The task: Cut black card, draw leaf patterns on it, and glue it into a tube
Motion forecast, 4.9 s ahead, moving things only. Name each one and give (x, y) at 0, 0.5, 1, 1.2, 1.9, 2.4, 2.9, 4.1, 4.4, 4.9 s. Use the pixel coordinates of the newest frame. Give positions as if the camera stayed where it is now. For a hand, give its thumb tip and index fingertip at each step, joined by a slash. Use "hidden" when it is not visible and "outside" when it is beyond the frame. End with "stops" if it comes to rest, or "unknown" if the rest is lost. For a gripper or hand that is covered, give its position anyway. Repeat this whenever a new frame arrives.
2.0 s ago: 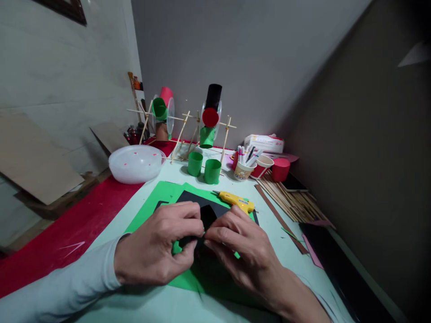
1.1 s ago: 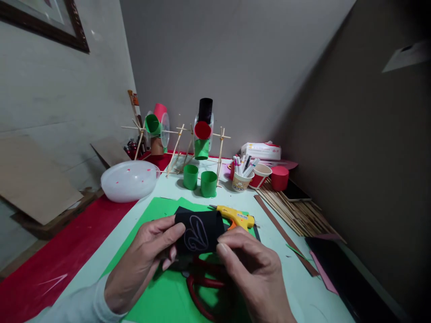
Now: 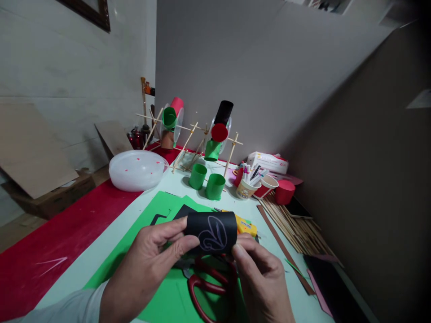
black card with leaf patterns: (211, 231) (210, 230) (217, 231) (226, 224) (215, 244) (209, 258) (209, 254) (219, 234) (211, 244) (211, 245)
left hand: (205, 237)/(209, 236) (207, 241)/(205, 225) (209, 247)/(202, 221) (207, 251)/(201, 222) (186, 229)/(203, 218) (186, 233)/(203, 236) (185, 227)/(198, 230) (196, 234)/(199, 226) (202, 235)/(202, 247) (208, 246)/(208, 256)
right hand: (234, 243)/(229, 256) (233, 243)/(230, 258) (241, 235)/(232, 245) (250, 227)/(241, 233) (240, 235)/(235, 249) (230, 244)/(231, 267) (232, 242)/(233, 262) (241, 237)/(239, 252) (230, 253)/(232, 272) (229, 252)/(228, 268)

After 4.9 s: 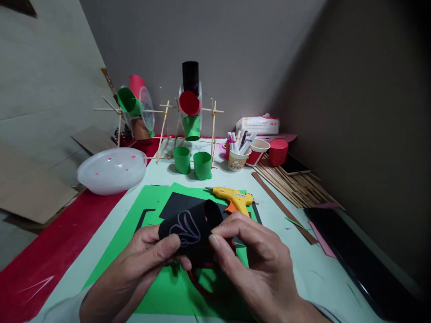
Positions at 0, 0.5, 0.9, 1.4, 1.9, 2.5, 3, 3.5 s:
black card with leaf patterns: (190, 229) (183, 228) (183, 222) (146, 188) (142, 187) (148, 195) (148, 195) (157, 201)
yellow hot glue gun: (234, 198) (234, 198) (234, 198) (234, 198) (234, 198) (238, 196) (236, 170) (288, 159)
left hand: (185, 232)/(190, 241) (177, 219)/(191, 216) (175, 216)/(186, 214) (142, 188)/(150, 176) (139, 192)/(141, 173) (142, 193)/(147, 186) (144, 191)/(148, 186) (156, 195)/(157, 191)
right hand: (211, 232)/(212, 248) (199, 243)/(198, 251) (210, 221)/(211, 232) (236, 198)/(233, 198) (246, 197)/(256, 209) (242, 202)/(249, 209) (247, 185)/(242, 194) (260, 184)/(254, 183)

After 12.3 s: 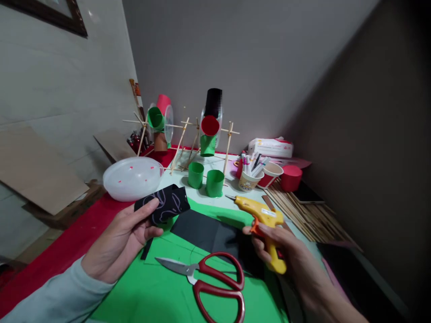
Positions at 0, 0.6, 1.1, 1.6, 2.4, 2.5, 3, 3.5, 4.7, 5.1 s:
black card with leaf patterns: (164, 205) (177, 207) (245, 158) (274, 153) stops
yellow hot glue gun: (263, 216) (251, 230) (253, 225) stops
left hand: (165, 206)/(165, 196) (177, 207)/(175, 200) (229, 157)/(235, 143) (244, 151)/(239, 147) (255, 148)/(238, 157) (263, 147)/(240, 157) (269, 151)/(242, 162) (272, 152)/(244, 164) (263, 153)/(241, 165) (263, 154)/(242, 165)
right hand: (258, 219)/(246, 231) (257, 235)/(283, 260) (301, 174)/(297, 172) (345, 151)/(335, 167) (314, 163)/(324, 178) (312, 164)/(321, 178) (301, 168)/(312, 182) (303, 169)/(316, 182) (306, 170)/(318, 184) (310, 171)/(323, 186)

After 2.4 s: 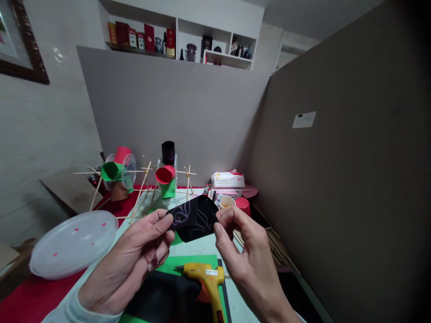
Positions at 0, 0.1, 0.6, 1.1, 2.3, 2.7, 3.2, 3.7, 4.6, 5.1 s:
left hand: (179, 215)/(169, 222) (182, 216)/(172, 221) (186, 219)/(173, 226) (187, 220)/(174, 228) (185, 218)/(173, 228) (186, 219)/(173, 228) (183, 219)/(173, 230) (182, 216)/(173, 226) (179, 216)/(171, 226) (177, 216)/(165, 222)
right hand: (218, 224)/(222, 238) (217, 225)/(220, 238) (212, 228)/(216, 242) (212, 229)/(216, 243) (211, 232)/(214, 247) (212, 234)/(214, 250) (210, 235)/(213, 250) (208, 237)/(212, 251) (208, 236)/(208, 252) (204, 237)/(204, 250)

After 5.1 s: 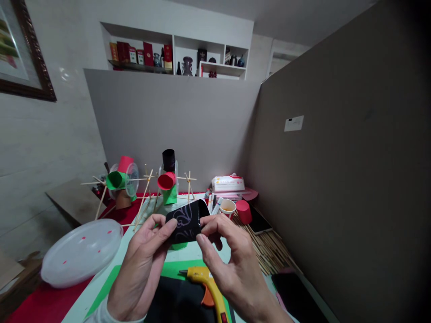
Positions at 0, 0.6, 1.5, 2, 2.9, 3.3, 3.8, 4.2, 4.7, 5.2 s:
black card with leaf patterns: (187, 222) (183, 221) (189, 227) (192, 238) (182, 226) (192, 230) (192, 232) (190, 226) (192, 220) (178, 219)
left hand: (179, 218)/(167, 225) (178, 218)/(159, 218) (181, 231)/(164, 218) (180, 226)/(166, 209) (172, 233)/(146, 223) (176, 230)/(175, 225) (172, 238)/(163, 235) (187, 232)/(176, 228) (179, 230)/(175, 232) (165, 223)/(165, 228)
right hand: (203, 236)/(204, 248) (212, 221)/(218, 214) (207, 227)/(212, 204) (228, 214)/(229, 204) (194, 240)/(213, 208) (210, 226)/(225, 203) (211, 227)/(223, 206) (206, 228)/(217, 206) (209, 221)/(222, 214) (209, 215)/(211, 199)

